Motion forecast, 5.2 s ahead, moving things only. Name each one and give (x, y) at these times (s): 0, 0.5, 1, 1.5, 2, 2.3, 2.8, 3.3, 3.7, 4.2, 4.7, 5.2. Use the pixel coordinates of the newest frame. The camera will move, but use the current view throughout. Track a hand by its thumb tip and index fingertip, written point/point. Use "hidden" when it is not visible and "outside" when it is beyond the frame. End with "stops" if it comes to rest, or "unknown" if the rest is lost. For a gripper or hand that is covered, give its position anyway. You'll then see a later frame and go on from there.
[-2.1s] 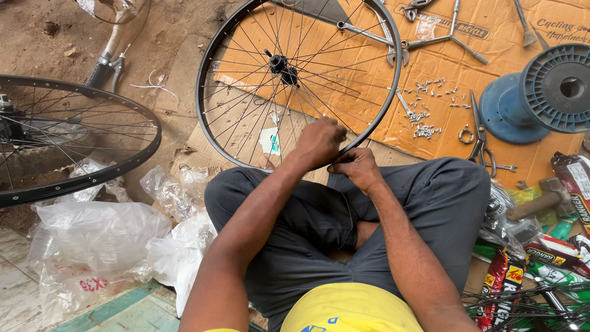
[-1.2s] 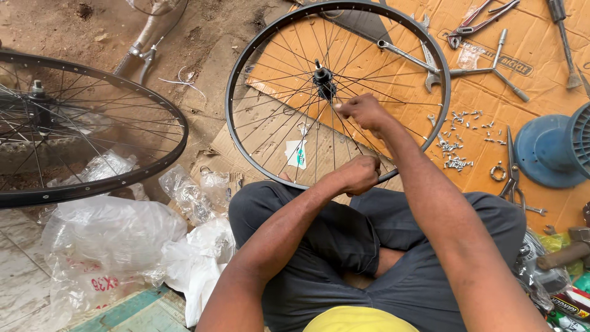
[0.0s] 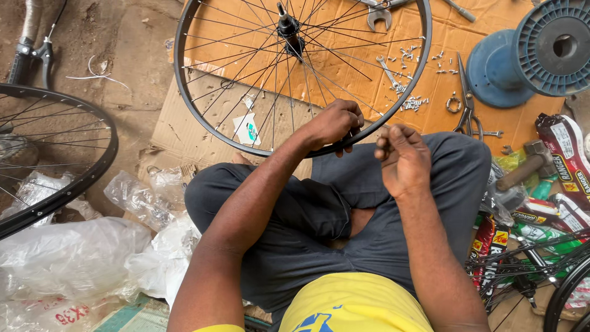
black spoked bicycle wheel: (294, 42) (295, 44) (290, 42) (289, 43) (289, 44) (291, 41) (289, 37) (288, 37) (290, 37) (287, 34) stops
small silver spoke nipple: (386, 128) (367, 142) hidden hidden hidden hidden hidden hidden hidden hidden hidden hidden
right hand: (397, 128)/(394, 126) (368, 142)/(371, 137) (359, 138)/(365, 138) (360, 139)/(367, 137) (362, 137)/(368, 137) (364, 137)/(367, 137) (361, 133)/(366, 132) stops

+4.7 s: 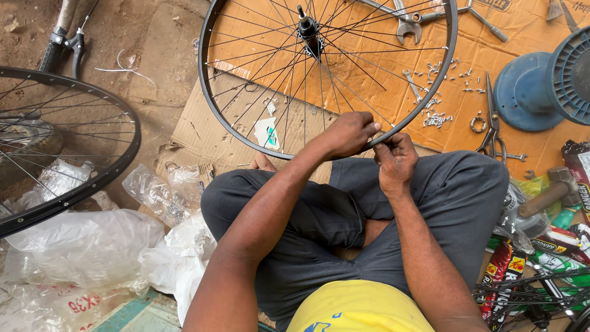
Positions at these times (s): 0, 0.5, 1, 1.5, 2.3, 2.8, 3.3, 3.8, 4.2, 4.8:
black spoked bicycle wheel: (314, 42) (314, 44) (314, 47) (315, 44) (316, 45) (328, 46) (321, 58) (322, 63) (316, 58) (313, 58)
left hand: (379, 124)/(369, 131) (381, 134)/(374, 143) (377, 126)/(362, 137) (383, 133)/(376, 139) (373, 135)/(369, 137) outside outside outside outside (209, 19)/(208, 8)
right hand: (378, 142)/(385, 144) (379, 145)/(385, 143) (372, 144)/(383, 141) (373, 148)/(383, 141) (395, 135)/(398, 134) (395, 142)/(398, 133) (390, 152)/(397, 141) (390, 152)/(394, 142) (385, 151)/(391, 141) (383, 149)/(391, 137)

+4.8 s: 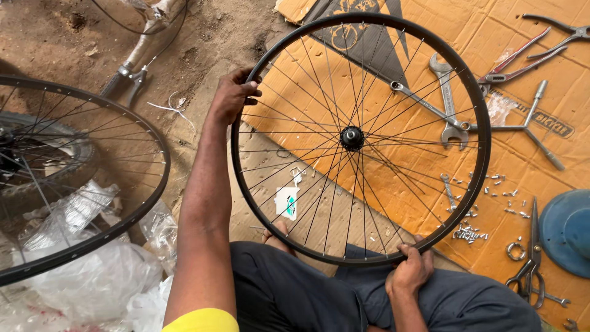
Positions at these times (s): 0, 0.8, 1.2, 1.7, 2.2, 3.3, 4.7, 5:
black spoked bicycle wheel: (352, 139) (355, 137) (356, 138) (358, 136) (356, 136) (353, 137) (369, 126) (371, 129)
left hand: (256, 81)/(258, 68) (255, 94)/(253, 76) (252, 92)/(253, 76) (260, 85)/(258, 73) (263, 78)/(255, 74) (250, 105)/(246, 86) (258, 162)/(242, 139) (259, 159)/(249, 137)
right hand: (406, 248)/(416, 235) (410, 244)/(417, 231) (410, 245)/(416, 231) (415, 242)/(424, 230) (410, 241)/(419, 228) (407, 239)/(416, 226) (414, 230)/(423, 220) (412, 232)/(420, 229)

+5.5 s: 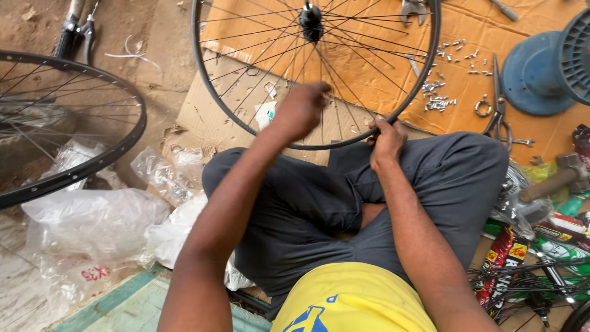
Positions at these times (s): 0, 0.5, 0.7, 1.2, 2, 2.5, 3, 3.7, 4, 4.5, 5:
black spoked bicycle wheel: (313, 26) (316, 18) (310, 19) (310, 21) (318, 7) (319, 25) (330, 55) (344, 56) (345, 58) (351, 60) (341, 49)
left hand: (326, 99)/(329, 85) (360, 122)/(355, 124) (364, 116)/(350, 122) (356, 118)/(350, 125) (355, 119)/(350, 121) (365, 131)/(357, 132) (364, 166)/(362, 166) (376, 173)/(369, 169) (375, 179)/(367, 176) (376, 176)/(364, 175) (372, 175)/(361, 168)
right hand: (379, 119)/(380, 116) (383, 111)/(384, 109) (382, 109)/(384, 105) (400, 78)/(406, 78) (350, 4)/(355, 5) (394, 66)/(408, 71) (388, 111)/(402, 122) (388, 134)/(406, 139) (390, 139)/(408, 147) (393, 140)/(409, 149) (389, 125)/(399, 130)

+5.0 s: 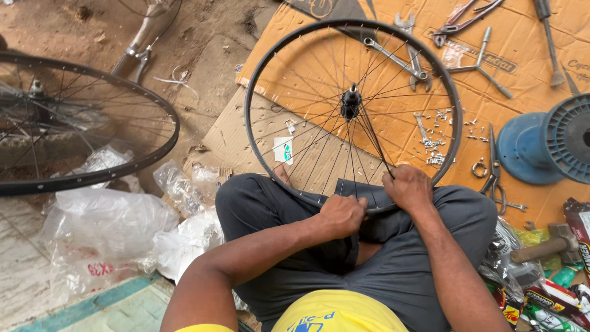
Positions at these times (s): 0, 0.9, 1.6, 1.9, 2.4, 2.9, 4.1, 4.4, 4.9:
black spoked bicycle wheel: (350, 106) (338, 84) (336, 83) (332, 85) stops
left hand: (367, 217)/(358, 210) (324, 193)/(321, 188) (245, 67)/(239, 46) (242, 69)/(238, 50) (245, 66)/(237, 45) (241, 67)/(238, 52) (256, 42)/(254, 32) (293, 68)/(288, 59) (347, 128)/(337, 126)
right hand: (385, 174)/(395, 180) (364, 158)/(375, 165) (355, 158)/(365, 166) (352, 158)/(365, 168) (351, 155)/(363, 163) (352, 157)/(366, 167) (351, 158)/(364, 171) (353, 151)/(367, 160) (391, 139)/(399, 137)

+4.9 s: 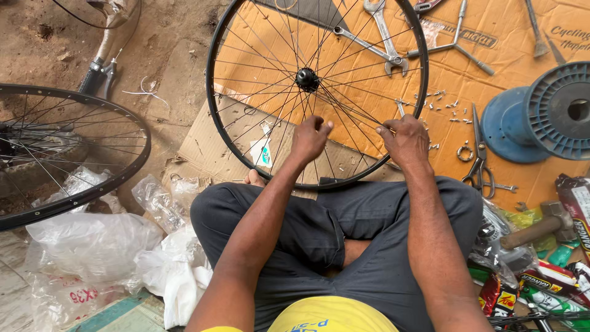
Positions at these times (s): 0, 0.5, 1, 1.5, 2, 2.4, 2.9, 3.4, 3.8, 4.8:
black spoked bicycle wheel: (309, 81) (298, 75) (299, 78) (298, 79) (301, 73) (307, 68) (307, 68) (299, 62) stops
left hand: (332, 122)/(320, 119) (307, 104)/(311, 104) (304, 106)/(305, 106) (315, 107)/(316, 104) (326, 111)/(324, 106) (346, 154)/(337, 147) (349, 138)/(346, 141) (350, 135)/(342, 137) (351, 132)/(343, 128) (350, 131)/(344, 125)
right hand: (378, 130)/(386, 126) (334, 124)/(344, 118) (318, 106)/(327, 114) (333, 134)/(350, 144) (338, 163)/(342, 162) (394, 142)/(392, 136) (410, 143)/(409, 136) (364, 159)/(363, 153) (362, 153)/(362, 148) (352, 154)/(354, 154)

